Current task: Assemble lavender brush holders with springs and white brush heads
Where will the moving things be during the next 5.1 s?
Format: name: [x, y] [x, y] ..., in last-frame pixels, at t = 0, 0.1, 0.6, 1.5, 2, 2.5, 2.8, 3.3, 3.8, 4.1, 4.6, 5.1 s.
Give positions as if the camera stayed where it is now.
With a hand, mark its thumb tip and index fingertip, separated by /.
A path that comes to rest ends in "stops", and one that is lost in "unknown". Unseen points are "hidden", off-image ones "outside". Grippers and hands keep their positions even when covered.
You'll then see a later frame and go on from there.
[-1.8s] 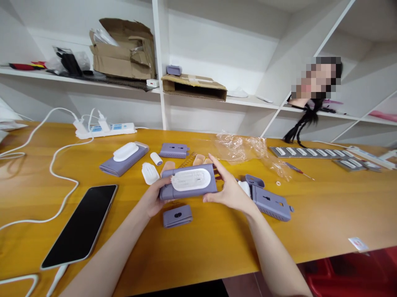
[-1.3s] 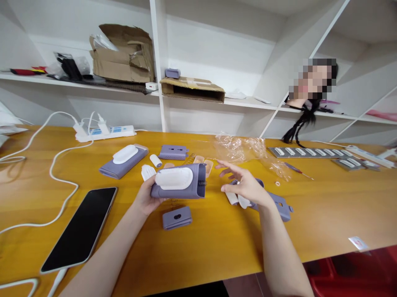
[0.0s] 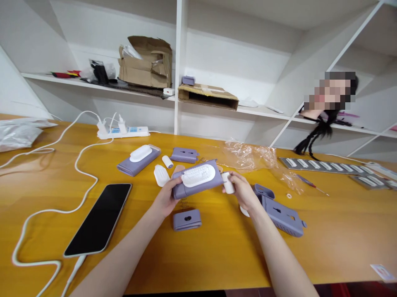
lavender brush holder with white brush head: [198, 178] [199, 178] [214, 190] [210, 191] [211, 183] [204, 190] [201, 187] stops
white cylindrical roller: [228, 183] [229, 182] [239, 178] [234, 181] [238, 181] [232, 180] [227, 185] [225, 185] [229, 183] [224, 186] stops
left hand: [184, 178]/[186, 170] [185, 179]/[186, 172] [205, 199]/[205, 183] [207, 205]/[200, 175] [207, 206]/[199, 168] [188, 201]/[198, 174] [186, 200]/[195, 172] [186, 199]/[196, 173] [187, 199]/[197, 173] stops
right hand: [229, 176]/[223, 177] [231, 173]/[224, 174] [229, 175]/[232, 166] [220, 184]/[226, 173] [231, 174]/[235, 175] [230, 179]/[230, 172] [224, 184]/[223, 174] [225, 183]/[222, 176] [229, 181]/[226, 175] [223, 184]/[218, 178] stops

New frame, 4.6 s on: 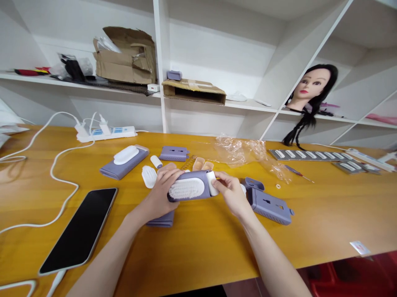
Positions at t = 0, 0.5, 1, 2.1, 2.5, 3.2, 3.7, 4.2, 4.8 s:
lavender brush holder with white brush head: [189, 186] [191, 186] [192, 185] [190, 184] [189, 183] [187, 183] [182, 175] stops
white cylindrical roller: [212, 183] [212, 182] [211, 179] [207, 174] [204, 170] [204, 175] [198, 163] [203, 167] [206, 169]
translucent plastic cap: [207, 167] [207, 167] [207, 167] [207, 167] [207, 167] [207, 167] [207, 167] [211, 168] [217, 169]
left hand: [174, 197]/[185, 174] [175, 198]/[187, 173] [177, 198]/[186, 172] [176, 196]/[186, 170] [177, 196]/[185, 169] [178, 201]/[183, 170] [178, 193]/[177, 163] [179, 195]/[178, 165] [176, 193]/[175, 167]
right hand: [212, 181]/[205, 174] [211, 180]/[205, 173] [210, 176]/[204, 170] [205, 173]/[202, 172] [202, 169]/[201, 173] [200, 172]/[195, 168] [218, 161]/[216, 154] [205, 179]/[205, 178] [216, 180]/[218, 164]

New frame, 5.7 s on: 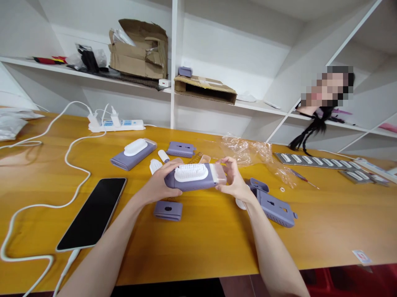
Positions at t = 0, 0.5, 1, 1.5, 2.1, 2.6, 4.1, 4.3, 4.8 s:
lavender brush holder with white brush head: [192, 177] [192, 180] [195, 179] [195, 175] [200, 171] [198, 177] [140, 154] [141, 155] [151, 160]
white cylindrical roller: hidden hidden hidden hidden hidden hidden [189, 171] [189, 171] [212, 191]
small lavender casing with oval hole: [168, 210] [168, 210] [168, 210] [168, 210] [168, 210] [168, 210] [168, 210] [168, 210] [168, 219]
long metal coil spring: hidden hidden hidden hidden hidden hidden [173, 194] [174, 196] [179, 203]
white oval brush head: [155, 166] [155, 166] [155, 166] [155, 166] [155, 166] [155, 166] [153, 169] [155, 168] [173, 175]
translucent plastic cap: hidden hidden hidden hidden hidden hidden hidden [179, 163] [195, 171]
white cylindrical roller: [163, 156] [163, 156] [163, 156] [163, 156] [163, 156] [163, 156] hidden [163, 155] [171, 161]
left hand: [181, 190]/[187, 165] [180, 194]/[186, 167] [183, 193]/[188, 169] [178, 178]/[164, 146] [180, 173]/[178, 154] [177, 189]/[188, 170] [139, 157]/[126, 161] [140, 157]/[129, 160] [152, 161]/[140, 164]
right hand: [217, 186]/[223, 163] [211, 191]/[214, 165] [226, 168]/[213, 158] [216, 169]/[213, 168] [221, 166]/[216, 167] [219, 181]/[218, 164] [147, 172]/[152, 158] [155, 173]/[156, 158] [170, 181]/[172, 165]

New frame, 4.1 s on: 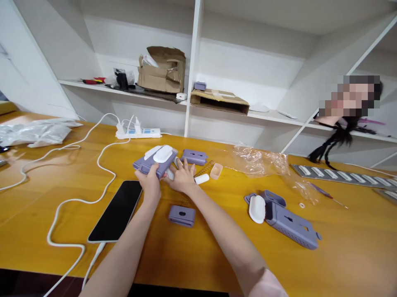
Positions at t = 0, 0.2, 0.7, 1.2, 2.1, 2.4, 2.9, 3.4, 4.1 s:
lavender brush holder with white brush head: [160, 160] [161, 161] [168, 166] [168, 168] stops
white cylindrical roller: [202, 179] [202, 179] [225, 200] [230, 202] [248, 209] stops
small lavender casing with oval hole: [182, 215] [182, 215] [183, 222] [187, 226] stops
small lavender spring plate: [249, 198] [249, 198] [249, 198] [249, 198] [249, 198] [249, 198] [239, 197] [225, 195] [205, 192]
long metal coil spring: [206, 167] [206, 167] [206, 167] [206, 167] [206, 167] [206, 167] [206, 167] [206, 167] [216, 175]
long metal coil spring: [185, 200] [187, 203] [191, 209] [197, 205] [197, 205] [197, 205] [197, 205] hidden hidden
white oval brush head: [170, 174] [171, 174] [188, 182] stops
translucent plastic cap: hidden [193, 171] [209, 179] [206, 179] stops
white cylindrical roller: hidden [178, 162] [186, 168] stops
left hand: [158, 163]/[147, 166] [159, 163]/[149, 165] [169, 167]/[158, 169] [170, 170]/[156, 165] [181, 186]/[166, 165] [184, 241]/[200, 199] [192, 223]/[202, 199] [217, 212]/[215, 195] [206, 189]/[208, 190]
right hand: [164, 177]/[168, 164] [170, 179]/[171, 164] [184, 187]/[186, 172] [215, 176]/[212, 168] [256, 184]/[251, 178] [257, 190]/[261, 189] [237, 194]/[242, 191] [225, 190]/[230, 192] [216, 190]/[208, 192]

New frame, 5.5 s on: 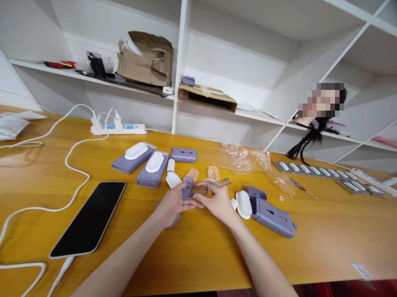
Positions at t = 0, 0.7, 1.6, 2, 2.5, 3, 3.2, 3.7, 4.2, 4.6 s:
small lavender spring plate: [188, 189] [192, 187] [194, 191] [198, 191] [193, 190] [190, 190] [191, 189] [196, 189] stops
long metal coil spring: [212, 186] [211, 182] [210, 189] [215, 173] [212, 191] [212, 194] [211, 192] [218, 189] [214, 203] [221, 195]
left hand: [189, 182]/[197, 186] [194, 190]/[196, 182] [198, 188]/[196, 189] [199, 193]/[201, 192] [195, 188]/[194, 191] [192, 189]/[193, 194] [193, 187]/[193, 193] [193, 195]/[197, 195] stops
right hand: [196, 194]/[194, 189] [195, 194]/[192, 185] [197, 193]/[196, 182] [200, 187]/[199, 185] [197, 195]/[193, 182] [195, 195]/[190, 186] [196, 194]/[191, 186] [199, 193]/[194, 186] [200, 197]/[195, 183] [199, 196]/[195, 183]

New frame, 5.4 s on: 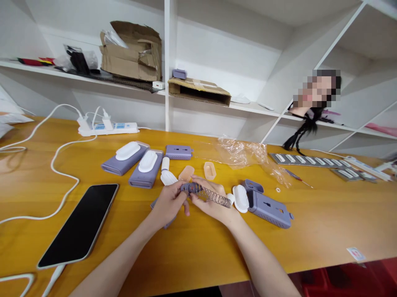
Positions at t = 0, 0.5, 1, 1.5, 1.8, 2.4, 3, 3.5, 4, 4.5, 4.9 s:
long metal coil spring: [215, 197] [206, 191] [196, 160] [212, 179] [204, 190] [202, 207] [211, 206] [210, 217] [202, 233] [197, 233] [198, 228]
left hand: [188, 192]/[193, 192] [190, 190]/[193, 193] [188, 186]/[191, 189] [191, 189]/[192, 192] [192, 192]/[194, 191] [189, 189]/[192, 189] [194, 193]/[197, 187] [189, 189]/[195, 183] [187, 188]/[191, 182] stops
right hand: [194, 195]/[189, 180] [191, 197]/[188, 182] [192, 193]/[185, 180] [194, 195]/[186, 183] [194, 198]/[186, 187] [198, 186]/[193, 184] [199, 188]/[193, 185] [198, 190]/[190, 188] [197, 186]/[193, 185] [197, 187]/[191, 188] [196, 189]/[188, 188]

